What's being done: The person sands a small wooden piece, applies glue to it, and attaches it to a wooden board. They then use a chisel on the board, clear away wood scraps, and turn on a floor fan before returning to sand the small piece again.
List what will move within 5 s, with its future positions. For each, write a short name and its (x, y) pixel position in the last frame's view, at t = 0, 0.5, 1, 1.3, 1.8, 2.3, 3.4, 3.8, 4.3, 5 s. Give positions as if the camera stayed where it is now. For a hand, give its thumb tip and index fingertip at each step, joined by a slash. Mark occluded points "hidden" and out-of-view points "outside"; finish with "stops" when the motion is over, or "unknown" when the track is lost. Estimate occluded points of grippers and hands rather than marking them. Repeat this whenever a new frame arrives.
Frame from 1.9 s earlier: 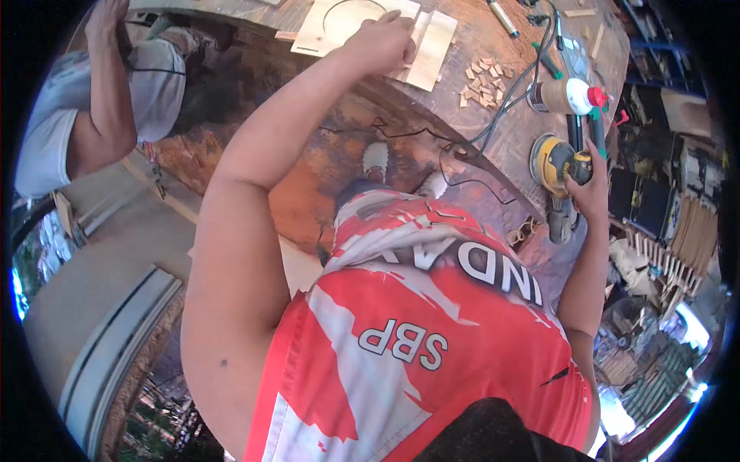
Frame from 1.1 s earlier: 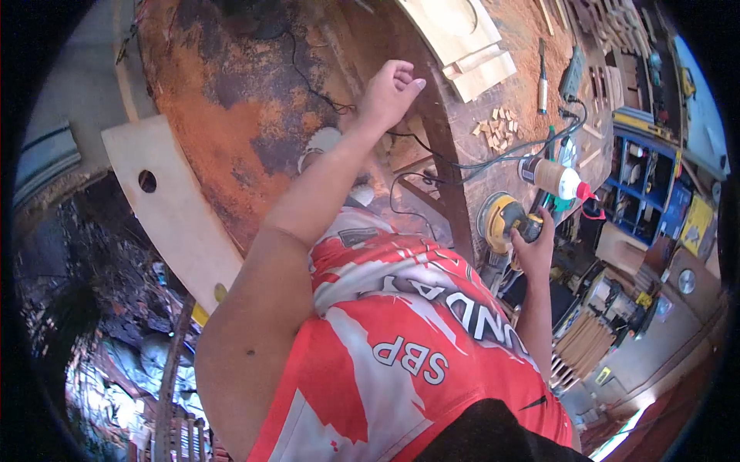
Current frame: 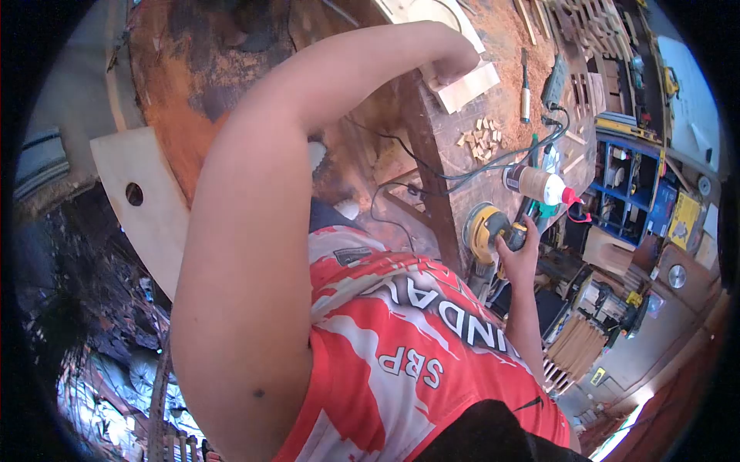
yellow and black orbital sander: (493, 233) (501, 238) (576, 291) (585, 314) (588, 319) (590, 318) (592, 316) (591, 317) (592, 320) (584, 303)
small wooden piece: hidden (493, 119) (595, 240) (609, 284) (619, 303) (618, 300) (616, 306) (618, 310) (623, 309) (609, 257)
left hand: (435, 70)/(442, 73) (493, 117)/(494, 115) (592, 232)/(593, 225) (606, 273)/(611, 267) (616, 293)/(621, 289) (615, 291)/(621, 287) (612, 298)/(619, 294) (616, 304)/(621, 299) (619, 302)/(626, 298) (602, 251)/(606, 243)
right hand: (501, 236)/(526, 213) (509, 241)/(533, 221) (575, 310)/(595, 302) (583, 332)/(600, 321) (586, 339)/(603, 327) (589, 341)/(605, 327) (591, 342)/(606, 328) (592, 345)/(607, 331) (592, 346)/(607, 332) (585, 326)/(602, 321)

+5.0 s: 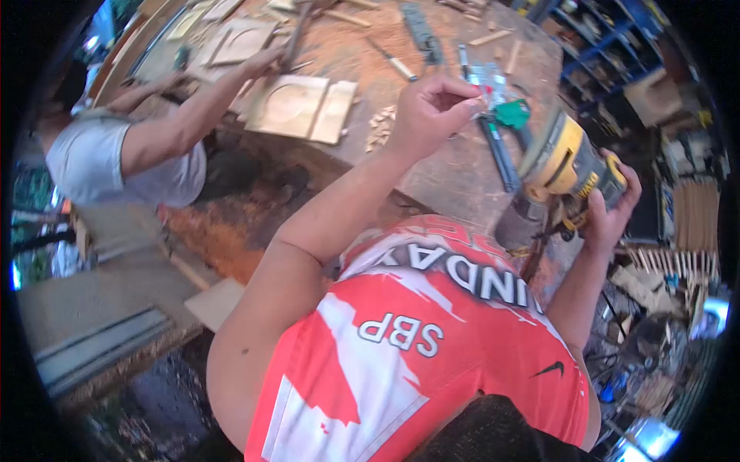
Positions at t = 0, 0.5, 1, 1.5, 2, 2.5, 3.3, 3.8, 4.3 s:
yellow and black orbital sander: (569, 165) (491, 185) (491, 182) (490, 182) (491, 181) (485, 181) (469, 188) (467, 188) (461, 187)
small wooden piece: (482, 99) (320, 119) (317, 125) (315, 132) (314, 132) hidden hidden (314, 133) (314, 133)
left hand: (471, 104)/(469, 93) (312, 120)/(316, 111) (317, 120)/(330, 111) (316, 155)/(312, 130) (317, 155)/(309, 128) (303, 130)/(308, 124) (308, 138)/(309, 134) (315, 284)/(326, 278) (345, 312)/(357, 307)
right hand: (593, 188)/(618, 162) (499, 183)/(509, 142) (493, 180)/(499, 141) (486, 181)/(484, 140) (483, 183)/(476, 144) (478, 185)/(470, 145) (473, 182)/(475, 146) (473, 188)/(477, 150) (476, 189)/(477, 153)

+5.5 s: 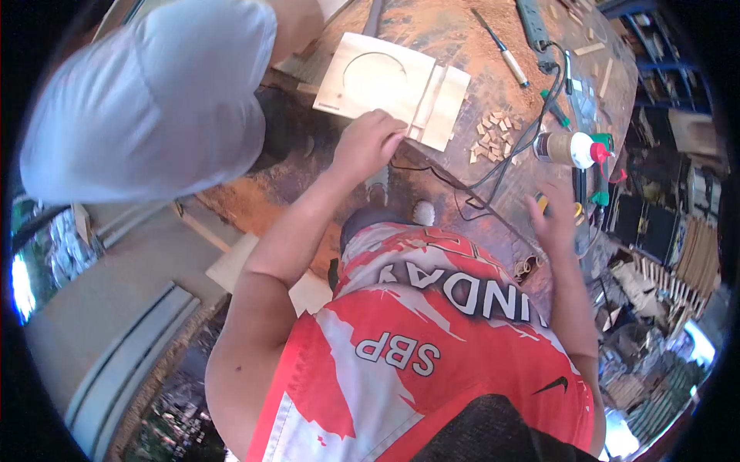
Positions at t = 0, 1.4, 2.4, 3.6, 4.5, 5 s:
yellow and black orbital sander: (546, 207) (546, 207) (546, 207) (637, 233) (639, 228) (640, 224)
small wooden piece: (410, 131) (424, 121) (555, 228) (647, 214) (662, 236) (656, 248)
left hand: (400, 137)/(403, 126) (352, 302)/(353, 301) (557, 241)/(572, 225) (649, 227)/(653, 212) (661, 251)/(668, 237) (655, 262)/(661, 251)
right hand: (526, 199)/(535, 179) (416, 118)/(423, 116) (575, 238)/(559, 231) (663, 298)/(686, 274) unknown

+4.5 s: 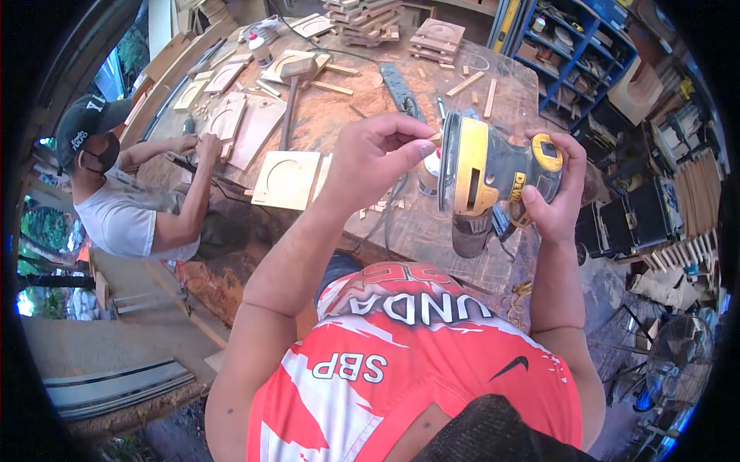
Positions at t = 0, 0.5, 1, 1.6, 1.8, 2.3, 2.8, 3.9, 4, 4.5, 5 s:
yellow and black orbital sander: (502, 176) (495, 171) (494, 176) (492, 177) (490, 176) (482, 179) (468, 175) (461, 168) (460, 167) (459, 170) (467, 168)
small wooden piece: (435, 137) (434, 152) (431, 164) (429, 169) (426, 168) (396, 148) (401, 150) (398, 145) (397, 143) (396, 149) (369, 134)
left hand: (428, 146)/(429, 131) (424, 159)/(427, 146) (419, 170)/(423, 159) (414, 176)/(419, 164) (413, 176)/(416, 162) (394, 157)/(392, 146) (396, 157)/(396, 143) (393, 152)/(393, 136) (393, 151)/(392, 136) (392, 157)/(390, 143) (367, 141)/(371, 124)

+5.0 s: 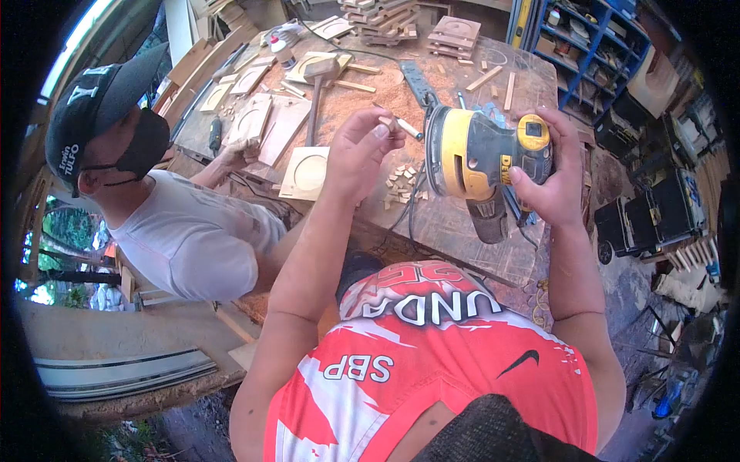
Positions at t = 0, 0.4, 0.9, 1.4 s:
small wooden piece: (386, 120) (390, 125) (402, 132) (404, 136)
left hand: (384, 126)/(387, 111) (382, 127)/(381, 114) (394, 136)/(392, 124) (396, 139)/(396, 127)
right hand: (515, 167)/(538, 106) (508, 171)/(532, 109) stops

